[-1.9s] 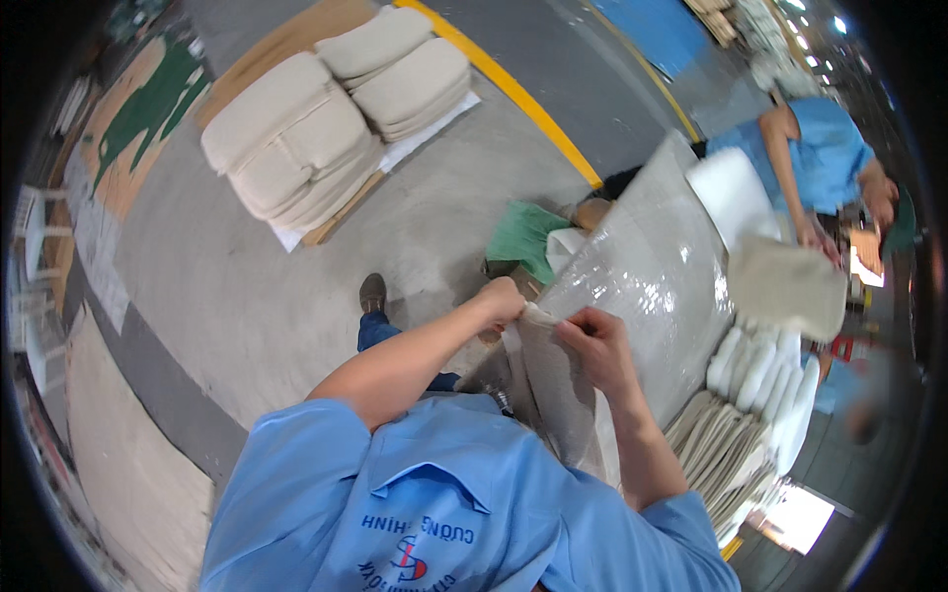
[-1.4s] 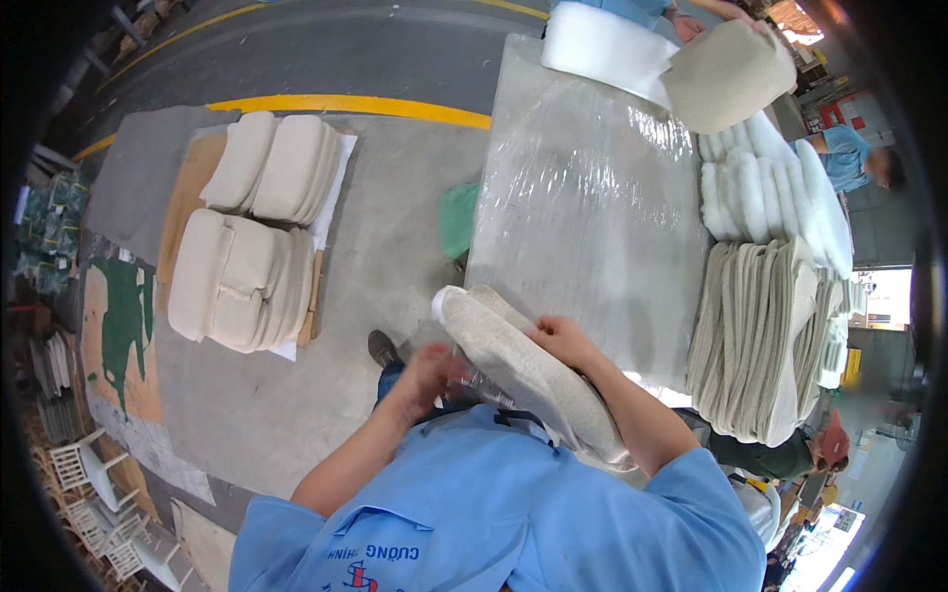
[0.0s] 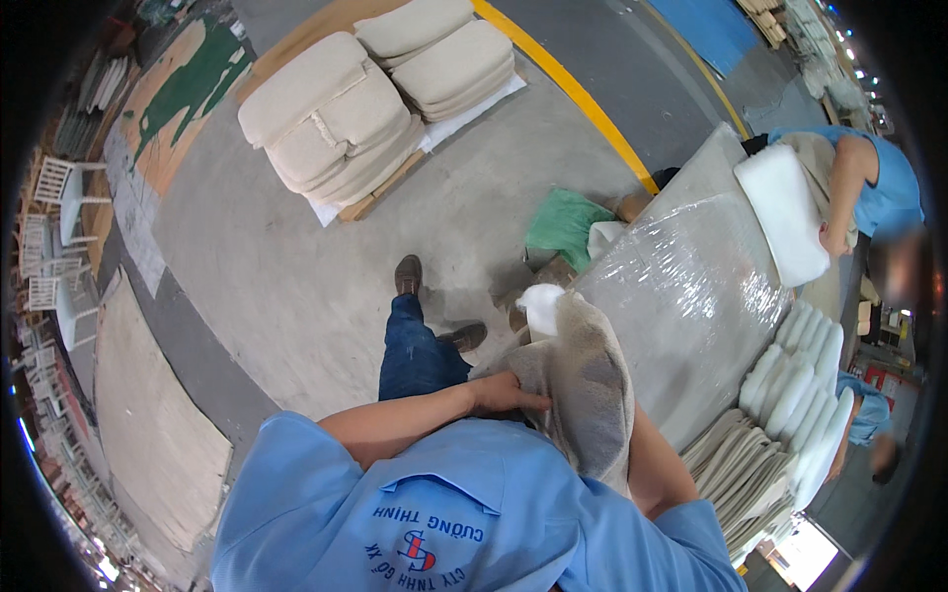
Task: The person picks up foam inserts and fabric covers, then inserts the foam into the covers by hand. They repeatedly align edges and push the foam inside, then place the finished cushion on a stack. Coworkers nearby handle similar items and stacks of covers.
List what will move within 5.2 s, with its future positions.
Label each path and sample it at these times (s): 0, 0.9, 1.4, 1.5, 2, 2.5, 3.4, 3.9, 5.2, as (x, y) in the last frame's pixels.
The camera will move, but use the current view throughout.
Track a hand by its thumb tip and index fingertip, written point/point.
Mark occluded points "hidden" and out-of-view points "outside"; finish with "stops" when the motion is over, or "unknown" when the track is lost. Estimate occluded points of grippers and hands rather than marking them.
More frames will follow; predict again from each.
beige cushion cover with white foam insert: (584, 388) (581, 396) (577, 386) (573, 391) (553, 396) (524, 392) (522, 355) (515, 403) (500, 414)
left hand: (545, 406)/(542, 396) (538, 356)/(543, 352) (546, 303)/(554, 302) (545, 304)/(552, 304) (546, 298)/(541, 308) (522, 281)/(515, 286) (569, 234)/(580, 224) (538, 420)/(536, 414) (526, 439)/(526, 435)
right hand: (582, 326)/(571, 329) (574, 306)/(565, 302) (572, 303)/(567, 312) (574, 307)/(569, 317) (561, 318)/(560, 325) (577, 336)/(571, 334) (508, 494)/(522, 471) (537, 474)/(531, 462) (516, 444)/(504, 438)

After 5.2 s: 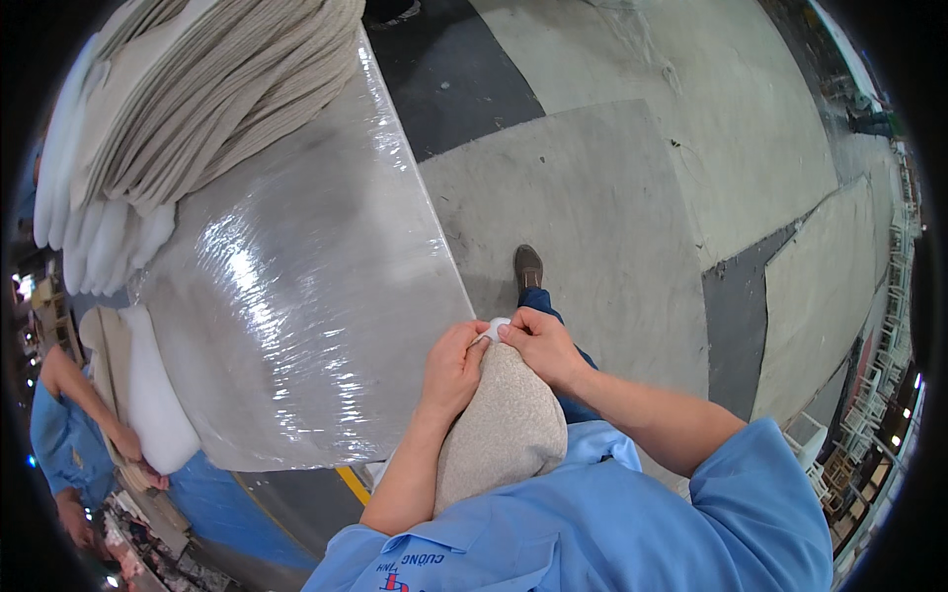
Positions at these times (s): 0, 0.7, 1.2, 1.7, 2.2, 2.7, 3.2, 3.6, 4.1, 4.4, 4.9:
beige cushion cover with white foam insert: (501, 426) (488, 421) (484, 419) (470, 422) (447, 419) (470, 422) (447, 433) (416, 451) (358, 436) (348, 474) (451, 490)
left hand: (485, 339)/(482, 338) (486, 334)/(473, 338) (488, 333)/(478, 335) (485, 337)/(474, 344) (471, 323)/(462, 335) (486, 315)/(472, 323) (356, 491)/(357, 473) (342, 519)/(352, 483) (379, 471)/(387, 426) (335, 501)/(341, 457) (388, 470)/(411, 454)
right hand: (499, 328)/(510, 343) (507, 327)/(506, 345) (506, 328)/(504, 344) (520, 356)/(512, 366) (493, 383)/(491, 386) (492, 378)/(499, 376) (534, 369)/(535, 323) (487, 357)/(441, 337) (417, 407)/(387, 382) (512, 529)/(463, 515) (471, 435)/(437, 401)

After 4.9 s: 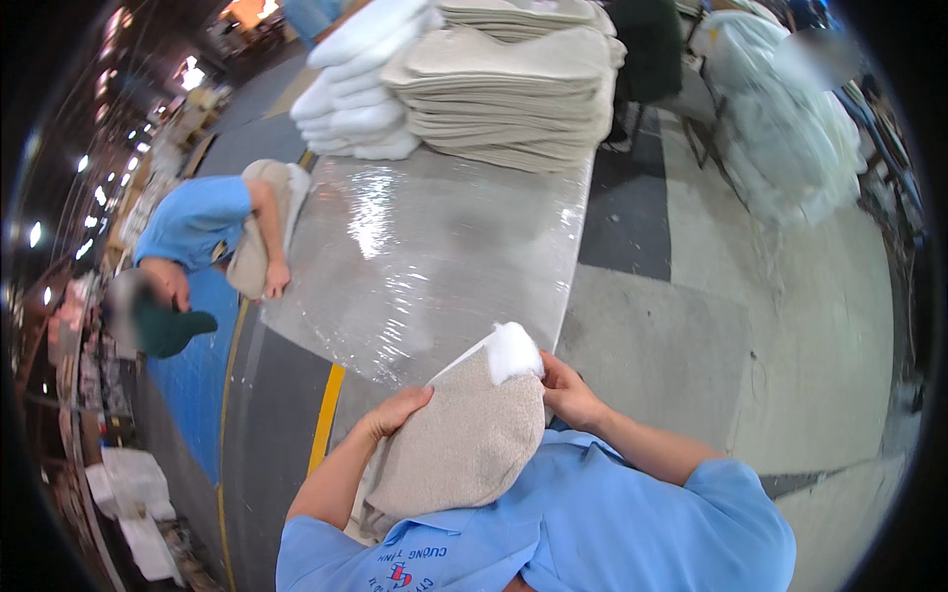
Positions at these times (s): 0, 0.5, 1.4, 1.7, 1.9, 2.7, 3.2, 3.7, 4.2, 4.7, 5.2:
beige cushion cover with white foam insert: (462, 432) (464, 413) (486, 406) (491, 413) (490, 417) (480, 421) (480, 419) (480, 413) (481, 415) (492, 414) (495, 419)
left hand: (435, 387)/(447, 402) (469, 378)/(466, 389) (550, 389)/(549, 391) (555, 385)/(556, 389) (554, 388)/(555, 390) (523, 402)/(534, 401) (541, 403)/(552, 403) (529, 395)/(538, 403) (528, 395)/(533, 402) (528, 393)/(533, 400) (546, 404)/(552, 405)
right hand: (517, 388)/(511, 359) (531, 415)/(530, 392) (530, 416)/(535, 407) (550, 413)/(551, 397) (546, 411)/(542, 399) (541, 431)/(541, 421) (491, 426)/(490, 419) (500, 422)/(493, 424) (503, 419)/(492, 408) (517, 417)/(517, 414) (517, 420)/(528, 414)

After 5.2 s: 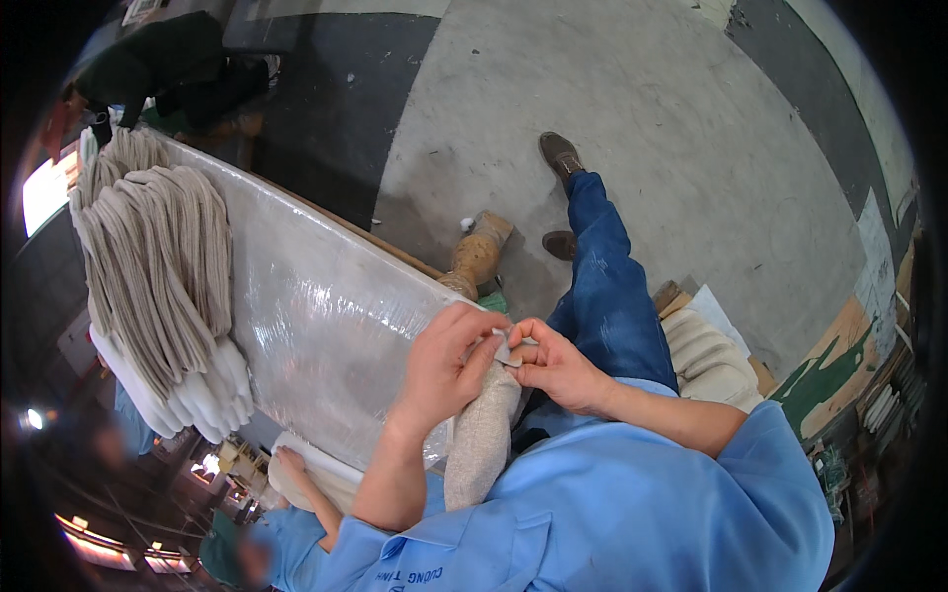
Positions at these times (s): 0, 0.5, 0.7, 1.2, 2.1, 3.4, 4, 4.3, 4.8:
beige cushion cover with white foam insert: (480, 429) (475, 430) (473, 432) (472, 425) (502, 387) (522, 403) (556, 391) (541, 382) (517, 404)
left hand: (489, 343)/(496, 332) (506, 366)/(481, 356) (505, 359)/(489, 352) (497, 336)/(485, 340) (520, 285)/(524, 295) (548, 289)/(538, 305) (542, 264)/(535, 281) (512, 264)/(520, 265) (492, 350)/(491, 345)
right hand: (509, 372)/(510, 346) (506, 375)/(500, 377) (505, 370)/(502, 375) (501, 364)/(502, 374) (535, 320)/(531, 331) (549, 289)/(540, 297) (551, 265)/(548, 274) (553, 261)/(542, 272) (515, 301)/(511, 295)

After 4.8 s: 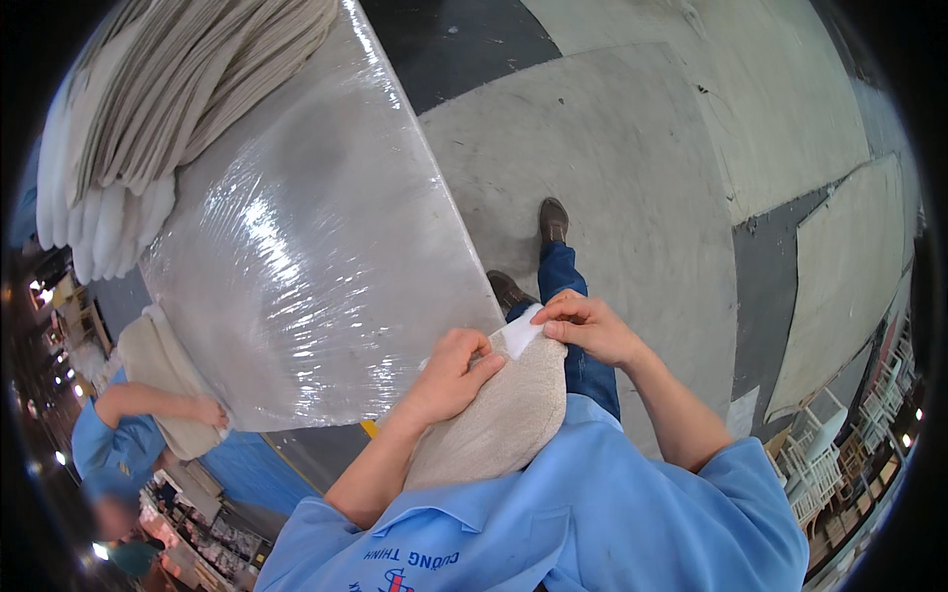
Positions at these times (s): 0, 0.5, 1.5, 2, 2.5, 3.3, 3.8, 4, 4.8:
beige cushion cover with white foam insert: (495, 411) (494, 415) (482, 433) (473, 427) (466, 382) (443, 378) (418, 369) (355, 318) (486, 371)
left hand: (496, 357)/(487, 351) (482, 329)/(476, 330) (462, 423)/(446, 412) (422, 390)/(422, 388) (423, 339)/(422, 339) (342, 387)/(348, 382) (356, 414)/(347, 393) (302, 420)/(250, 393) (421, 356)/(413, 345)
right hand: (544, 331)/(535, 323) (504, 357)/(513, 340) (530, 370)/(530, 357) (494, 350)/(510, 336) (487, 295)/(504, 281) (487, 299)/(505, 273) (410, 332)/(424, 300) (379, 293)/(385, 281) (473, 406)/(465, 372)

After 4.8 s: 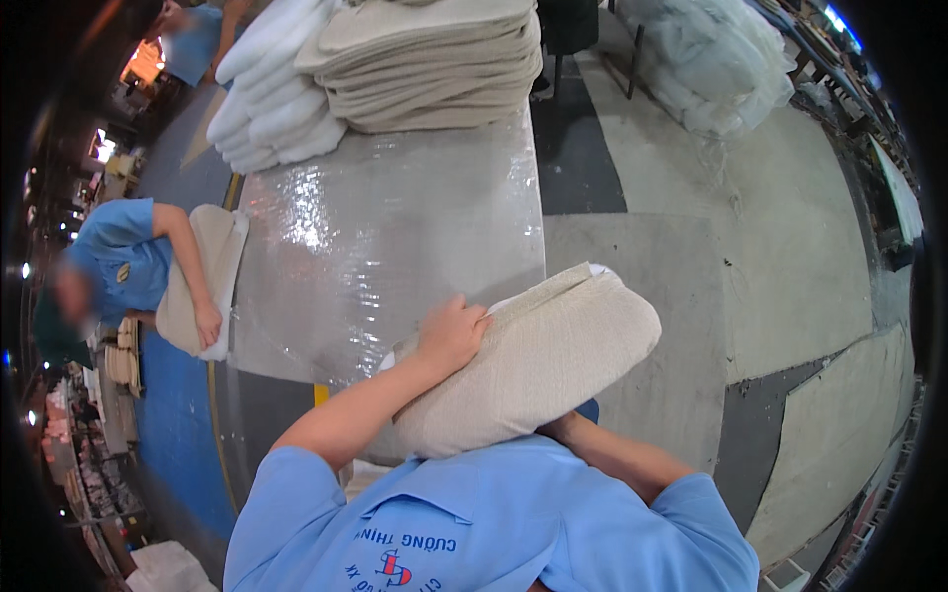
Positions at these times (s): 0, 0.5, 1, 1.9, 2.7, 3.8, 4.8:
beige cushion cover with white foam insert: (524, 361) (524, 329) (515, 331) (519, 331) (521, 345) (517, 344) (497, 315)
left hand: (490, 320)/(483, 316) (489, 301)/(493, 278) (485, 297)/(485, 295) (462, 324)/(456, 324) (426, 390)/(435, 413) (448, 391)/(441, 401) (446, 371)/(427, 352)
right hand: (500, 393)/(500, 370) (567, 394)/(558, 393) (504, 295)/(499, 289) (530, 285)/(532, 274) (589, 263)/(609, 287) (578, 283)/(600, 283) (594, 246)/(588, 229)

